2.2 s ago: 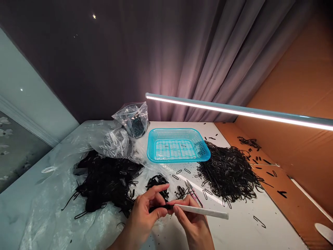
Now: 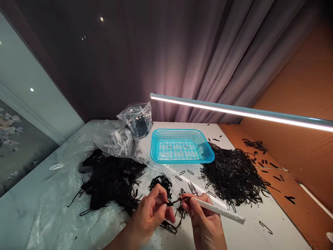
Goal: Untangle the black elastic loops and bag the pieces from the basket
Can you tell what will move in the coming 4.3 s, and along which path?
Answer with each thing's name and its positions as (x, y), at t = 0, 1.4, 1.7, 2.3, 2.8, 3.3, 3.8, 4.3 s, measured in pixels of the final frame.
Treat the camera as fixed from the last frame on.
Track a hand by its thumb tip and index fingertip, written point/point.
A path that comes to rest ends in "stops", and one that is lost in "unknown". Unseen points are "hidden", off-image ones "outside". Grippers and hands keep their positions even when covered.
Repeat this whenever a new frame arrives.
white-handled hook tool: (214, 209) (198, 215) (202, 208) (203, 224) (198, 225) (197, 226) (195, 227) (192, 231)
black elastic cord with loops: (170, 210) (168, 216) (168, 218) (169, 216) (170, 216) (170, 217) (170, 218) (169, 220)
pink thread snips: (194, 190) (193, 196) (202, 192) (187, 208) (182, 206) (180, 207) (179, 208) (177, 211)
left hand: (169, 204)/(166, 205) (170, 204)/(164, 205) (170, 207)/(168, 207) (172, 209)/(167, 210) (174, 209)/(171, 211) (173, 210)/(170, 212) (172, 211)/(170, 212) (171, 213)/(168, 215)
right hand: (190, 199)/(189, 202) (196, 201)/(200, 203) (204, 197)/(200, 194) (188, 215)/(179, 203) (185, 209)/(178, 204) (184, 211)/(177, 207) (183, 212)/(176, 207) (181, 215)/(175, 209)

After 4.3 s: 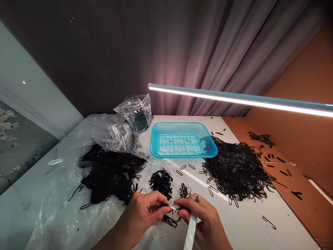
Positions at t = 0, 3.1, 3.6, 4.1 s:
white-handled hook tool: (192, 227) outside outside outside
black elastic cord with loops: (168, 215) (162, 223) (170, 216) (175, 215)
pink thread snips: (177, 207) (226, 194) stops
left hand: (170, 209)/(167, 210) (160, 222)/(162, 212) (172, 212)/(171, 211) (173, 216)/(177, 222)
right hand: (181, 210)/(174, 205) (177, 231)/(180, 228) (183, 214)/(196, 226) (181, 219)/(196, 229)

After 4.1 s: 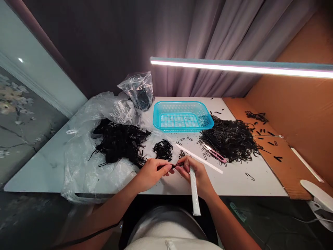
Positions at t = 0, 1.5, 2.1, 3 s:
white-handled hook tool: (194, 189) (202, 172) stops
black elastic cord with loops: (174, 166) (173, 162) (171, 160) (168, 162)
left hand: (172, 167)/(175, 172) (172, 164)/(171, 161) (172, 165)/(172, 153) (171, 166)/(173, 158)
right hand: (178, 168)/(189, 173) (180, 162)/(183, 167) (179, 162)/(182, 168) (179, 162)/(179, 167)

